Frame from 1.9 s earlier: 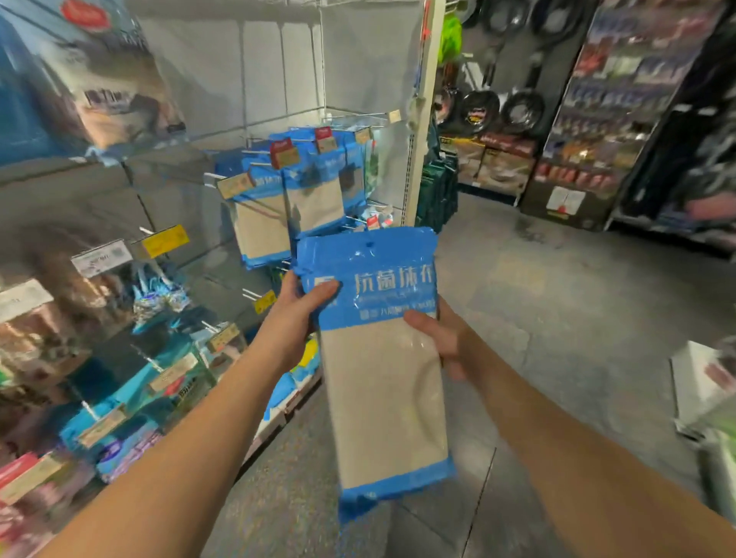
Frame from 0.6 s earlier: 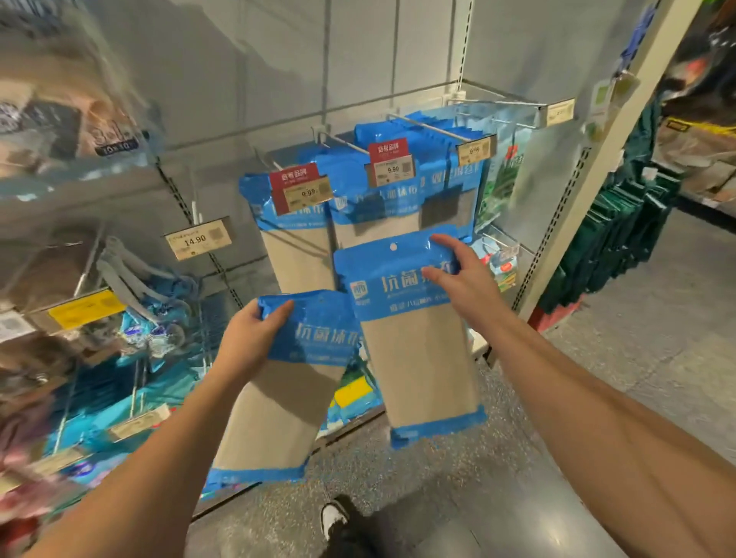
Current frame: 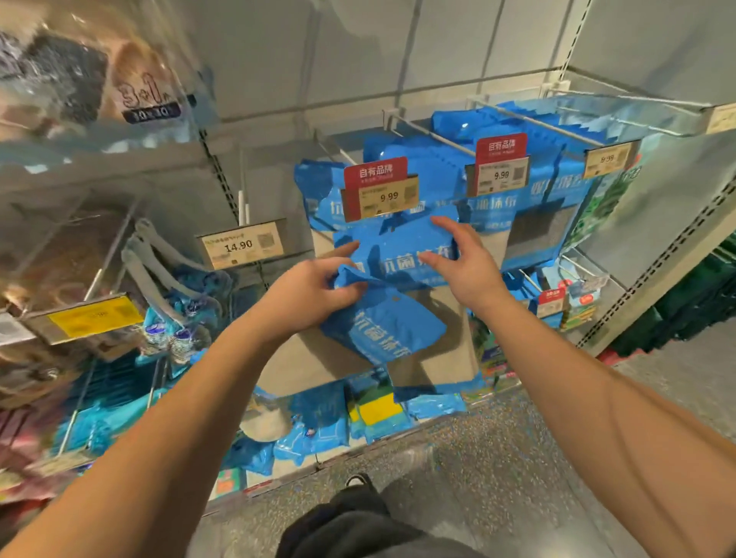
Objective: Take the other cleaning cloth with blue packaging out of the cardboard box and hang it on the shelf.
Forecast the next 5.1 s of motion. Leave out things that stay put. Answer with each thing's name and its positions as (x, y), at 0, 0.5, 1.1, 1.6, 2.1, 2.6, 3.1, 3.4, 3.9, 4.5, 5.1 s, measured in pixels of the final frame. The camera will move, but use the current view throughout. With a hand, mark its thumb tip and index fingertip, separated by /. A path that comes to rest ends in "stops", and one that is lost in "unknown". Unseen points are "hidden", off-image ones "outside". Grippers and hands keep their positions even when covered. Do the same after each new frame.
blue cleaning cloth pack: (420, 288) (396, 229) (399, 223) (390, 213) (370, 216) (389, 208) (389, 208) (389, 208) hidden hidden hidden
blue cleaning cloth pack: (339, 343) (364, 305) (361, 303) (363, 300) (361, 298) (365, 301) (398, 296) (410, 298) (385, 281) (379, 275) (358, 266)
red and yellow hinged price tag: (381, 190) (383, 181) (384, 174) (383, 174) (382, 173) (381, 175) (380, 175) (381, 170) (381, 170) (383, 174) (382, 188)
left hand: (370, 290)/(376, 284) (374, 252)/(366, 258) (373, 241)/(366, 248) (364, 241)/(359, 248) (362, 240)/(362, 246) (369, 238)/(371, 243) (383, 224)/(372, 182) (362, 205)/(370, 195) (360, 213)/(364, 187) (370, 223)/(370, 191) (335, 260)/(320, 253)
right hand: (423, 254)/(431, 223) (413, 245)/(418, 210) (402, 232)/(412, 199) (401, 225)/(411, 189) (384, 218)/(395, 190) (449, 224)/(442, 219) (454, 261)/(496, 215) (457, 260)/(465, 230) (401, 236)/(404, 201) (400, 229)/(403, 199) (404, 199)/(400, 202)

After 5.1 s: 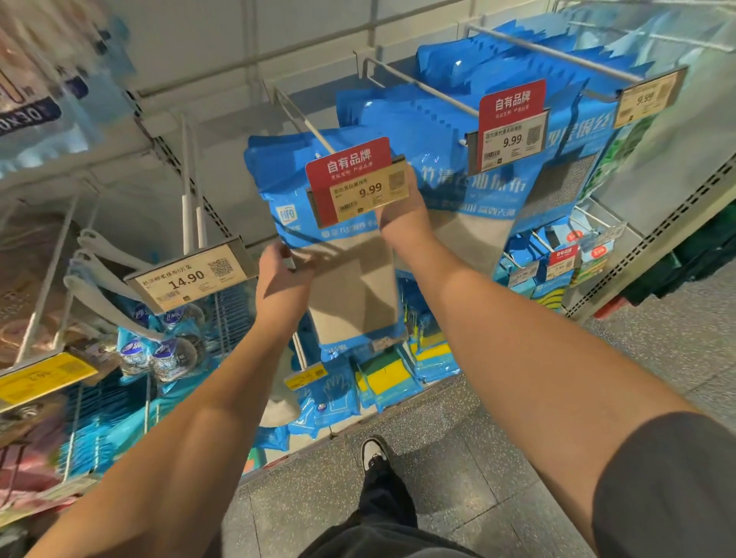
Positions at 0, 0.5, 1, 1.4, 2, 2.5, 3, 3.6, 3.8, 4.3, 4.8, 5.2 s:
blue cleaning cloth pack: (345, 259) (347, 248) (349, 240) stops
left hand: (318, 256)/(299, 249) (313, 264)/(290, 261) (217, 505)/(216, 483) outside unknown
right hand: (391, 175)/(387, 182) (382, 236)/(392, 205) (323, 464)/(325, 416) outside unknown

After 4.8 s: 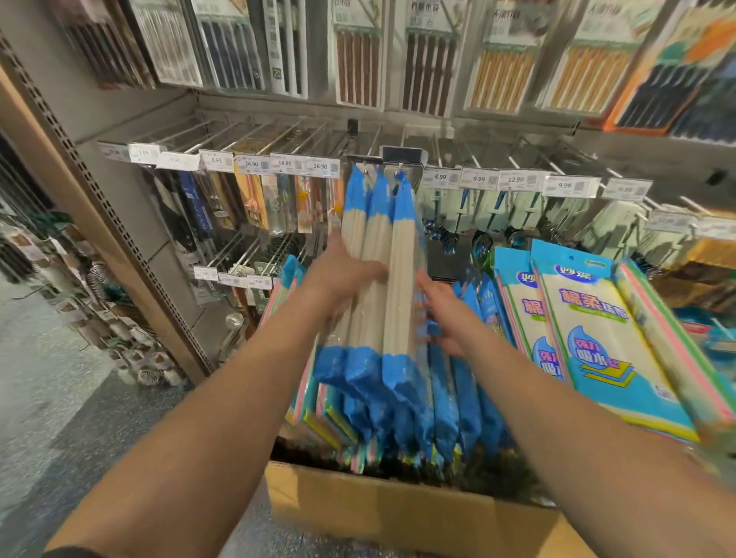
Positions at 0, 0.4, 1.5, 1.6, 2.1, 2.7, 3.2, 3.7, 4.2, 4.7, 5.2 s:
blue cleaning cloth pack: (403, 293) (576, 228) outside outside outside outside outside outside outside outside outside
blue cleaning cloth pack: (370, 293) (498, 231) outside outside outside outside outside outside outside outside outside
blue cleaning cloth pack: (344, 288) (458, 221) outside outside outside outside outside outside outside outside outside
left hand: (387, 270)/(355, 240) (517, 199)/(473, 161) outside outside outside outside outside outside outside outside outside
right hand: (414, 269)/(411, 287) (575, 204)/(566, 210) outside outside outside outside outside outside outside outside outside

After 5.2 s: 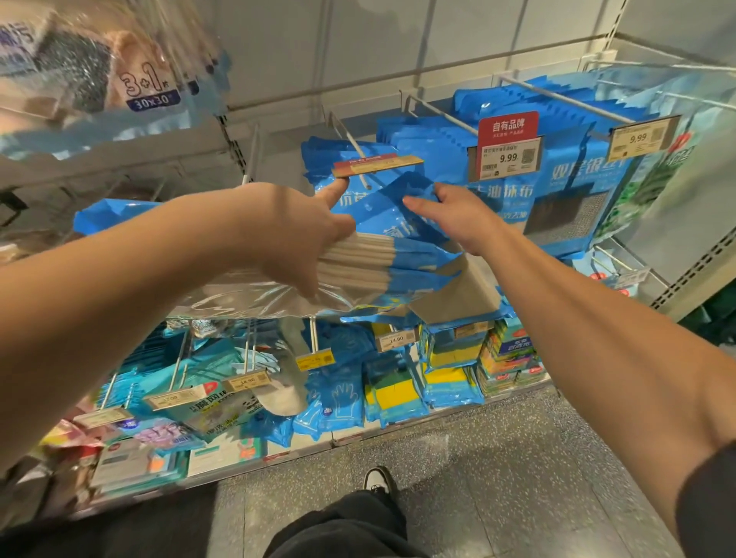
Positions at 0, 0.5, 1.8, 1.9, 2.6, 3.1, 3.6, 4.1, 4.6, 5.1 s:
blue cleaning cloth pack: (425, 236) (394, 218) (370, 217) (370, 217) (370, 217) (370, 217) (370, 217) (370, 217) (370, 217) hidden
blue cleaning cloth pack: (333, 285) (332, 280) (324, 314) (325, 327) (337, 378) (474, 354) (419, 282) (404, 242) (390, 227) (381, 227)
blue cleaning cloth pack: (339, 253) (337, 247) (329, 263) (330, 271) (299, 341) (299, 393) (346, 336) (339, 289) (334, 271) (330, 272)
left hand: (319, 288)/(334, 238) (321, 284)/(333, 233) (319, 302)/(328, 235) (317, 312)/(327, 252) (332, 370)/(329, 316) (291, 394)/(299, 365) (336, 334)/(354, 315) (340, 283)/(359, 268) (330, 265)/(353, 248) (325, 266)/(348, 253)
right hand: (406, 198)/(411, 206) (405, 178)/(400, 185) (471, 263)/(443, 276) (463, 272)/(448, 275) (455, 295)/(435, 298) (501, 265)/(506, 257) (443, 228)/(447, 210) (419, 209)/(416, 209) (403, 189)/(403, 194) (397, 188)/(401, 188)

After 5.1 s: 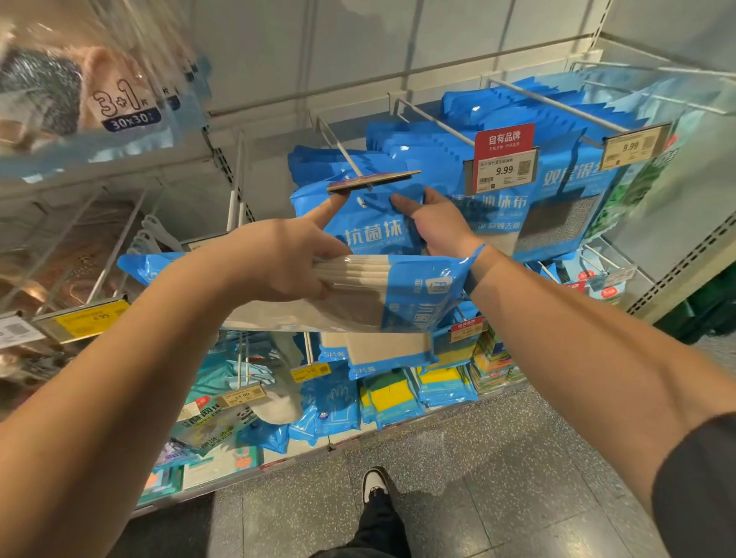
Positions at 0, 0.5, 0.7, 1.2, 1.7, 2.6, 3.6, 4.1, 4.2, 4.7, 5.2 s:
blue cleaning cloth pack: (377, 242) (358, 233) (359, 230) (364, 225) (364, 225) (364, 225) hidden hidden hidden hidden hidden
blue cleaning cloth pack: (328, 293) (306, 286) (310, 290) (357, 303) (376, 284) (382, 278) (367, 265) (362, 262) (358, 261) stops
left hand: (322, 288)/(345, 273) (314, 278)/(330, 266) (316, 280)/(335, 264) (331, 293)/(362, 271) (357, 293)/(365, 267) (369, 261)/(350, 186) (365, 293)/(361, 250) (349, 280)/(314, 253) (345, 275)/(311, 232) (357, 255)/(355, 247) (345, 275)/(324, 262)
right hand: (392, 199)/(395, 199) (378, 188)/(391, 187) (378, 190)/(387, 194) (509, 251)/(465, 257) (497, 266)/(471, 252) (403, 209)/(406, 202) (389, 202)/(398, 195) (391, 271)/(399, 282) (390, 268)/(397, 280) (393, 247)/(393, 252) (395, 269)/(410, 273)

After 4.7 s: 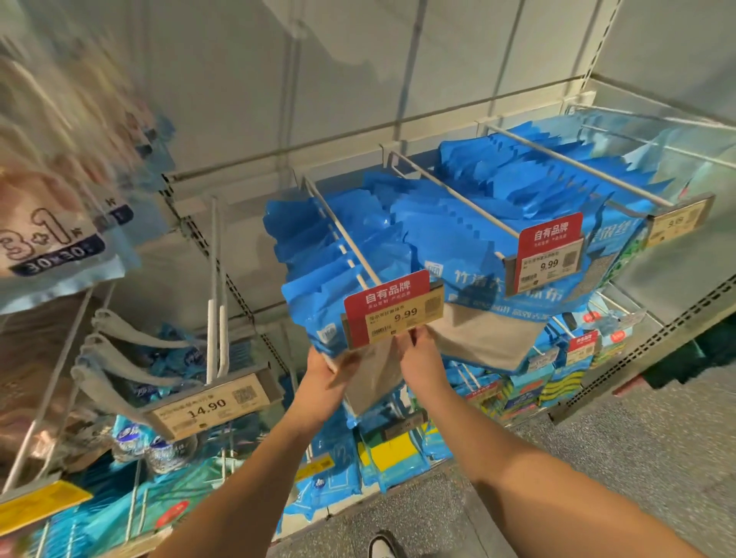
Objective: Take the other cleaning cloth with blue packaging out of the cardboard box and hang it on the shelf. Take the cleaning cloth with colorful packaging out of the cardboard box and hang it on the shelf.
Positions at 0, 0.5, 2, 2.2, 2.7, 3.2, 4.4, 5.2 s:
left hand: (366, 351)/(359, 330) (351, 370)/(323, 348) unknown
right hand: (402, 324)/(399, 326) (411, 360)/(424, 355) unknown

